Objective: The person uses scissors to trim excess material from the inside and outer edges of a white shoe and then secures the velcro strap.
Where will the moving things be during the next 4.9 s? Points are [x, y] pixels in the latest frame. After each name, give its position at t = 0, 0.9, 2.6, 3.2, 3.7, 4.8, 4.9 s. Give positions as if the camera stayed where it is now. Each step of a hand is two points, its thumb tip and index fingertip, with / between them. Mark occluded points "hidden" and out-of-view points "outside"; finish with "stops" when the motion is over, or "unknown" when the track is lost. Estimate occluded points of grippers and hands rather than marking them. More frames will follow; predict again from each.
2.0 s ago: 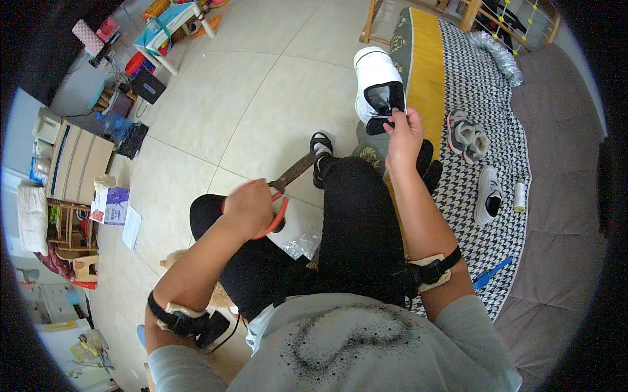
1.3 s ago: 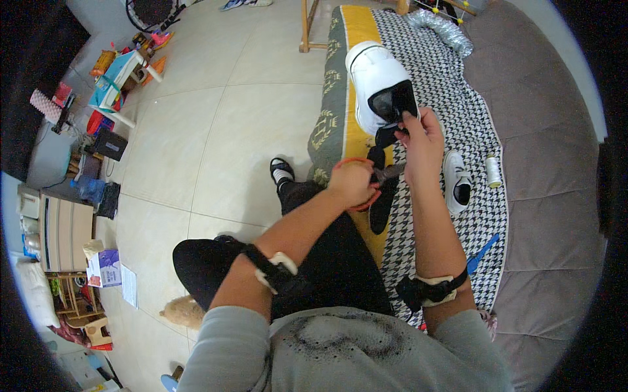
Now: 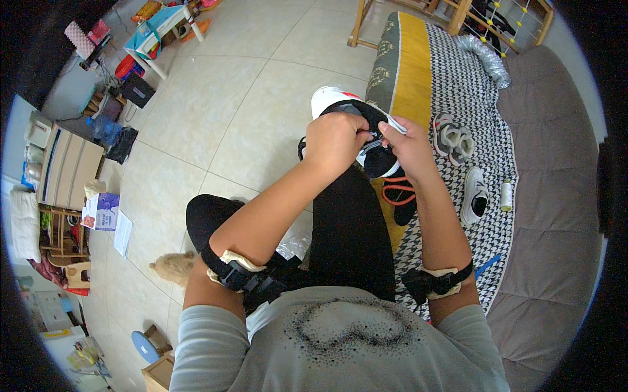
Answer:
white velcro sneaker: [365, 120] [371, 122] [309, 41] [256, 30] [337, 53] [444, 97] [443, 97]
left hand: [368, 139]/[363, 133] [363, 135]/[362, 131] [282, 78]/[273, 64] [243, 63]/[234, 48] [300, 74]/[294, 57] [403, 120]/[402, 108] [403, 119]/[402, 108]
right hand: [380, 124]/[377, 129] [383, 126]/[380, 131] [313, 94]/[340, 32] [274, 99]/[282, 17] [346, 75]/[326, 70] [442, 109]/[454, 106] [443, 110]/[456, 104]

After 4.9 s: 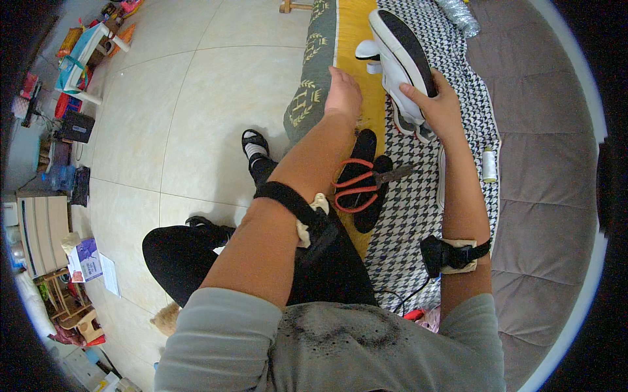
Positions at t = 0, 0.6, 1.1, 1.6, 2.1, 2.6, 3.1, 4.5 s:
white velcro sneaker: [402, 67] [429, 75] [436, 78] [419, 75] [414, 80] [421, 98] [417, 104] [354, 112]
left hand: [352, 97]/[349, 83] [339, 110]/[339, 98] [304, 141]/[307, 113] [379, 158]/[372, 154] [394, 139]/[390, 134] [396, 149]/[394, 145] [422, 139]/[420, 132] [289, 238]/[249, 186]
right hand: [403, 87]/[421, 72] [446, 90]/[412, 82] [473, 106]/[403, 67] [453, 115]/[392, 83] [442, 105]/[405, 86] [437, 118]/[412, 107] [436, 120]/[413, 114] [396, 135]/[317, 109]

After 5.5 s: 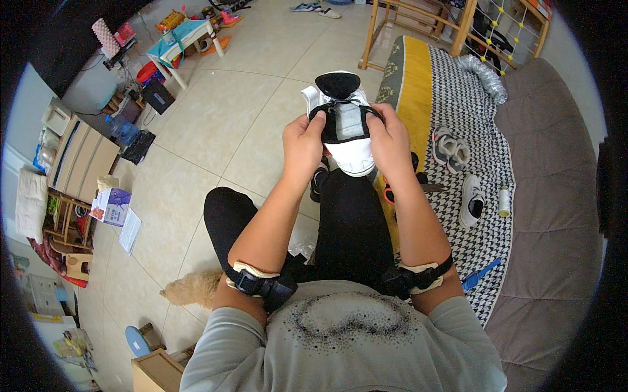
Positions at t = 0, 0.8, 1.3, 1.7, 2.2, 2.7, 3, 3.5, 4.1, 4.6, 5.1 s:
white velcro sneaker: [345, 125] [352, 122] [355, 124] [355, 127] [345, 103] [355, 112] [364, 117] [382, 124] [389, 128] [437, 142] [472, 160]
left hand: [321, 113]/[329, 125] [325, 113]/[337, 118] [330, 114]/[340, 124] [335, 116]/[341, 131] [333, 123]/[327, 131] [351, 151]/[347, 147] [334, 134]/[332, 119] [346, 130]/[351, 119] [345, 116]/[342, 115] [400, 117]/[399, 118] [398, 192]/[402, 180]
right hand: [370, 115]/[370, 108] [365, 120]/[386, 100] [370, 117]/[386, 104] [375, 115]/[381, 108] [342, 153]/[345, 126] [368, 112]/[356, 114] [363, 116]/[362, 115] [348, 140]/[360, 129] [356, 145]/[367, 142] [415, 151]/[427, 153] [453, 160]/[466, 178]

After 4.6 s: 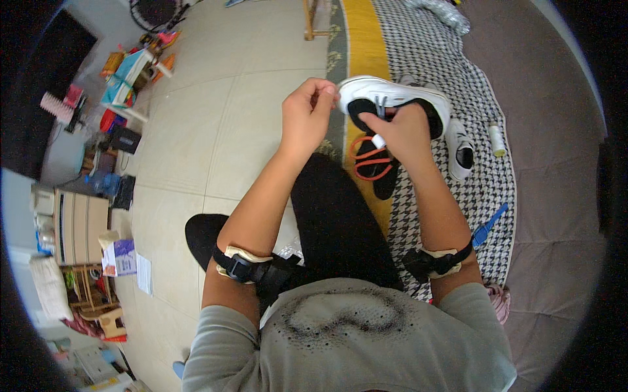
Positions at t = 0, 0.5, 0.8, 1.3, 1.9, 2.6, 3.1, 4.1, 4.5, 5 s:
white velcro sneaker: [392, 102] [444, 108] [438, 95] [408, 76] [399, 71] [396, 71] [394, 66] [383, 63] [383, 66] [406, 74]
orange-handled scissors: [381, 158] [386, 153] [324, 128] [307, 141] [294, 144] [295, 137] [296, 123] [294, 118] [299, 118] [345, 102]
left hand: [335, 89]/[336, 90] [373, 163]/[373, 148] [319, 138]/[317, 128] [293, 166]/[291, 132] [287, 169]/[280, 134] [287, 157]/[277, 134] [292, 148]/[279, 114] [285, 143]/[278, 107] [289, 144]/[281, 109] [335, 120]/[327, 106]
right hand: [369, 120]/[384, 118] [422, 114]/[442, 131] [412, 103]/[433, 117] [372, 96]/[394, 100] [360, 95]/[385, 99] [356, 96]/[384, 97] [355, 98]/[379, 90] [350, 97]/[361, 81] [352, 97]/[363, 82] [381, 89]/[404, 94]

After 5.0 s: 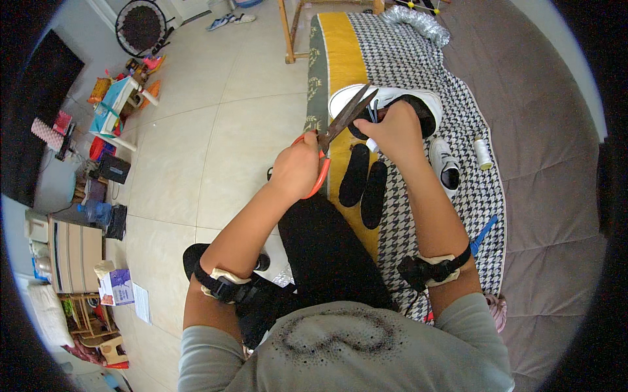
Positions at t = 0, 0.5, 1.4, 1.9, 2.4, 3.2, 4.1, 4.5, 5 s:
white velcro sneaker: [386, 106] [406, 111] [390, 110] [422, 105] [385, 111] [284, 193] [296, 215] [292, 216] [297, 212]
orange-handled scissors: [325, 140] [344, 141] [335, 121] [337, 106] [346, 101] [343, 106] stops
left hand: [316, 157]/[308, 143] [336, 153]/[333, 147] [334, 131]/[323, 127] [337, 118]/[328, 106] [338, 103]/[334, 95] [264, 186]/[269, 187] [288, 236]/[289, 218] [281, 229]/[287, 219] [287, 214]/[283, 211]
right hand: [361, 124]/[384, 126] [383, 118]/[402, 125] [416, 107]/[402, 96] [447, 117]/[435, 105] [404, 121]/[393, 116] [288, 200]/[286, 200] [299, 220]/[302, 217] [301, 210]/[300, 217] [298, 210]/[295, 212]

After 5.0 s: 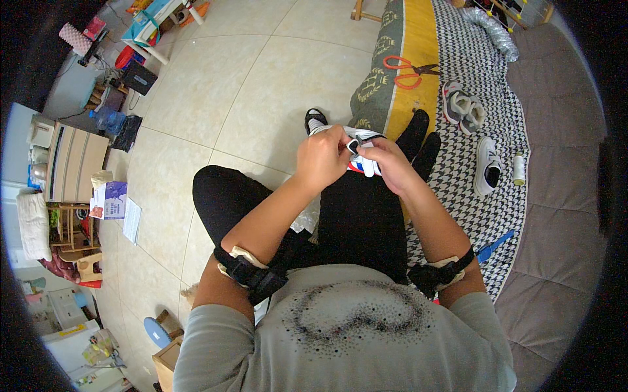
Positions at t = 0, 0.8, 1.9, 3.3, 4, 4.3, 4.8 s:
left hand: [345, 149]/[343, 144] [344, 150]/[345, 148] [343, 171]/[348, 134] [338, 171]/[347, 129] [343, 169]/[358, 125] stops
right hand: [361, 148]/[354, 150] [355, 154]/[352, 150] [372, 163]/[359, 153] [365, 159]/[357, 149] [363, 158]/[358, 146] unknown

